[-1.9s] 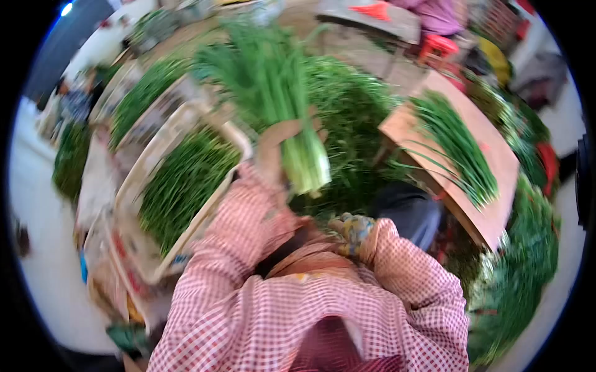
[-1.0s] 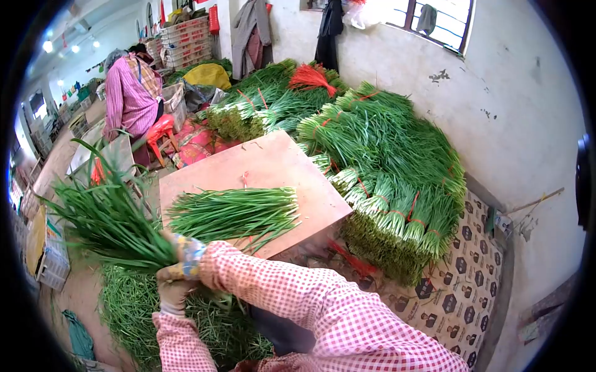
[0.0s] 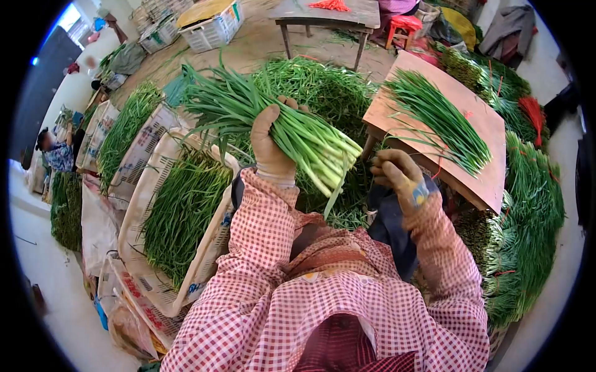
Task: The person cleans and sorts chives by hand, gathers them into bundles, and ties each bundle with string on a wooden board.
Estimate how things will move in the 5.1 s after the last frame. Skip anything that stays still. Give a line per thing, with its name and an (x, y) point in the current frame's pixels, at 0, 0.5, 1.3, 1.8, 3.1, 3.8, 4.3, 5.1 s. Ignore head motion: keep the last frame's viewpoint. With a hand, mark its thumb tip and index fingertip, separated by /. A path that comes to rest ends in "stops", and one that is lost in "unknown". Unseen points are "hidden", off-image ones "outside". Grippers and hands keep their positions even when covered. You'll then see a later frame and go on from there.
bunch of green chives: (272, 121) (267, 125) (267, 135) (264, 128) (275, 136) (259, 134) (250, 143) (260, 135)
left hand: (273, 108)/(285, 99) (262, 108)/(273, 103) (254, 120)/(269, 115) (279, 120)/(285, 113) (276, 123)/(285, 111) (237, 121)/(252, 111) (229, 127)/(241, 113) (246, 127)/(259, 102)
right hand: (384, 169)/(374, 153) (348, 227)/(338, 213) (352, 208)/(353, 204) (351, 172)/(345, 160) (342, 196)/(334, 188) (312, 172)/(320, 164) (358, 210)/(354, 191) (355, 245)/(354, 239)

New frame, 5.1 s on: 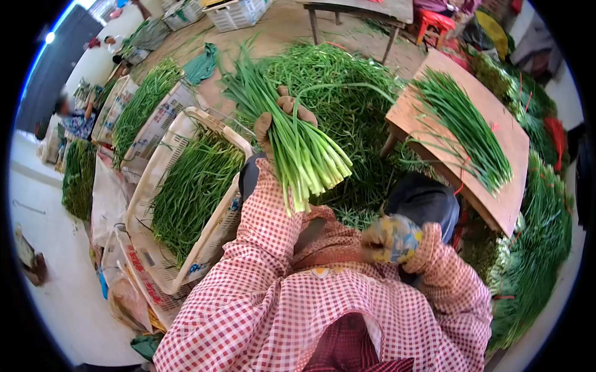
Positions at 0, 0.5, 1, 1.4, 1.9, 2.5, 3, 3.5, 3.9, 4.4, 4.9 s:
bunch of green chives: (284, 126) (295, 114) (324, 108) (327, 89) (358, 101) (408, 149) (406, 144) (409, 144) (405, 144) stops
left hand: (270, 116)/(286, 91) (319, 117)/(326, 113) (338, 127)/(350, 117) (340, 104)/(341, 95) (367, 138)/(350, 118) (376, 218)/(375, 190) (396, 204)/(388, 197) (322, 206)/(323, 187) (385, 178)/(379, 166) (327, 119)/(316, 106) (337, 128)/(329, 128)
right hand: (368, 248)/(368, 241) (342, 195)/(366, 145) (346, 189)/(361, 138) (354, 167)/(359, 133) (373, 179)/(377, 145) (439, 186)/(416, 188) (424, 195)/(412, 192) (449, 195)/(413, 195) (439, 191)/(413, 199) (439, 198)/(425, 194) (434, 187)/(419, 193)

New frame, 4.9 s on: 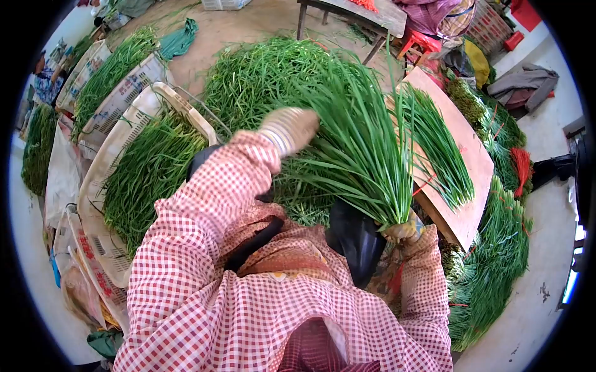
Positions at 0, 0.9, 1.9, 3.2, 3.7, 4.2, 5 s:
bunch of green chives: (372, 156) (353, 179) (349, 215) (449, 138) (447, 148) (439, 147) (424, 132)
left hand: (312, 128)/(303, 127) (348, 272)/(366, 268) (237, 135)/(239, 132) (410, 66)/(420, 75) (442, 193)/(472, 163) (435, 180)/(457, 161) (439, 180)/(453, 155)
right hand: (397, 198)/(381, 202) (393, 184)/(412, 177) (407, 252)/(402, 234) (467, 189)/(473, 162) (461, 200)/(466, 171) (455, 204)/(466, 177) (447, 191)/(461, 159)

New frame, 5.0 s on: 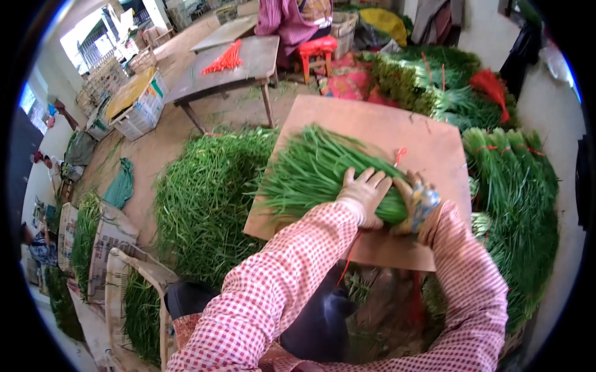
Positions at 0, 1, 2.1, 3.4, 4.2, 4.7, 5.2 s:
bunch of green chives: (328, 181) (341, 190) (366, 164) hidden hidden hidden (352, 124)
bunch of green chives: hidden hidden hidden (148, 331) (163, 329) (145, 327) (143, 328)
left hand: (378, 224)/(385, 178) (311, 140)/(312, 134) (203, 357)/(204, 347) (156, 343)/(153, 342) (155, 343)/(153, 343) (155, 343)/(151, 341) (160, 319)/(142, 303)
right hand: (397, 230)/(398, 176) (399, 228)/(397, 181) (416, 227)/(411, 169) (154, 300)/(151, 294) (171, 294)/(171, 288) (158, 296)/(156, 290) (165, 308)/(164, 299)

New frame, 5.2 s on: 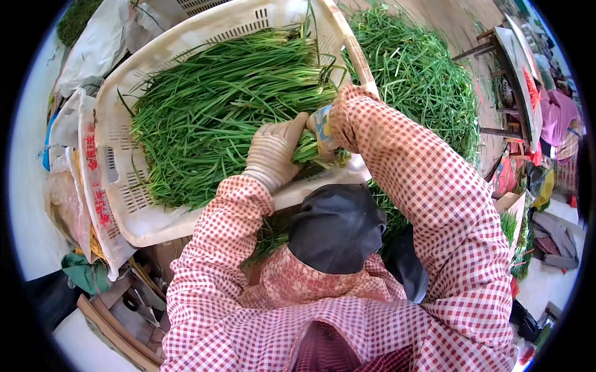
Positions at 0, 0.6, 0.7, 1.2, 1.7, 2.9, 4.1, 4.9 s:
bunch of green chives: (256, 149) (258, 154) (256, 153) (204, 176) (189, 182) (453, 308) (517, 269) (432, 303)
left hand: (302, 160)/(303, 112) (291, 167)/(281, 131) (289, 164)/(280, 130) (288, 156)/(281, 139) (294, 156)/(292, 118) (442, 266)/(454, 239) (457, 259)/(454, 237) (447, 266)/(434, 259)
right hand: (331, 158)/(321, 132) (288, 114)/(283, 143) (279, 114)/(279, 137) (304, 179)/(286, 144) (317, 177)/(300, 140) (409, 318)/(449, 280) (489, 275)/(500, 245) (405, 291)/(418, 291)

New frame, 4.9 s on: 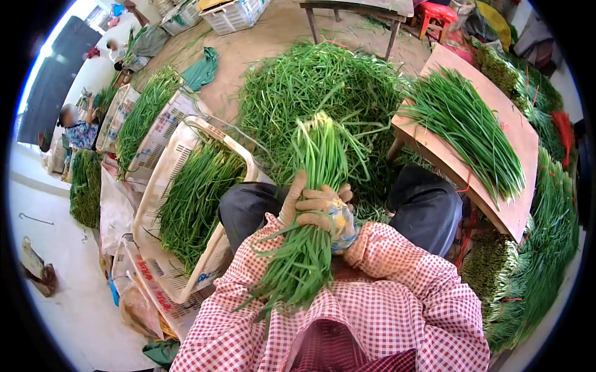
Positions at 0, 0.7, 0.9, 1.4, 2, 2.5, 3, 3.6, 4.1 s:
bunch of green chives: (312, 209) (290, 217) (296, 232) (295, 228) (304, 224) (315, 224) (323, 230) (325, 228) (305, 226)
handful of loose chive leaves: hidden (377, 162) (361, 134) (375, 120) (335, 134) (296, 135) (331, 111) (281, 180) (326, 135)
left hand: (319, 175)/(338, 182) (295, 274)/(297, 243) (301, 291)/(307, 264) (297, 286)/(300, 258) (304, 275)/(307, 251) (307, 271)/(311, 246) (312, 281)/(303, 247) (296, 285)/(305, 253) (288, 294)/(299, 258)
right hand: (304, 220)/(293, 209) (362, 148)/(329, 147) (344, 138)/(334, 144) (362, 119)/(359, 115) (323, 142)/(325, 148) (302, 157)/(298, 153) (317, 119)/(318, 123) (300, 174)/(278, 189) (321, 138)/(321, 134)

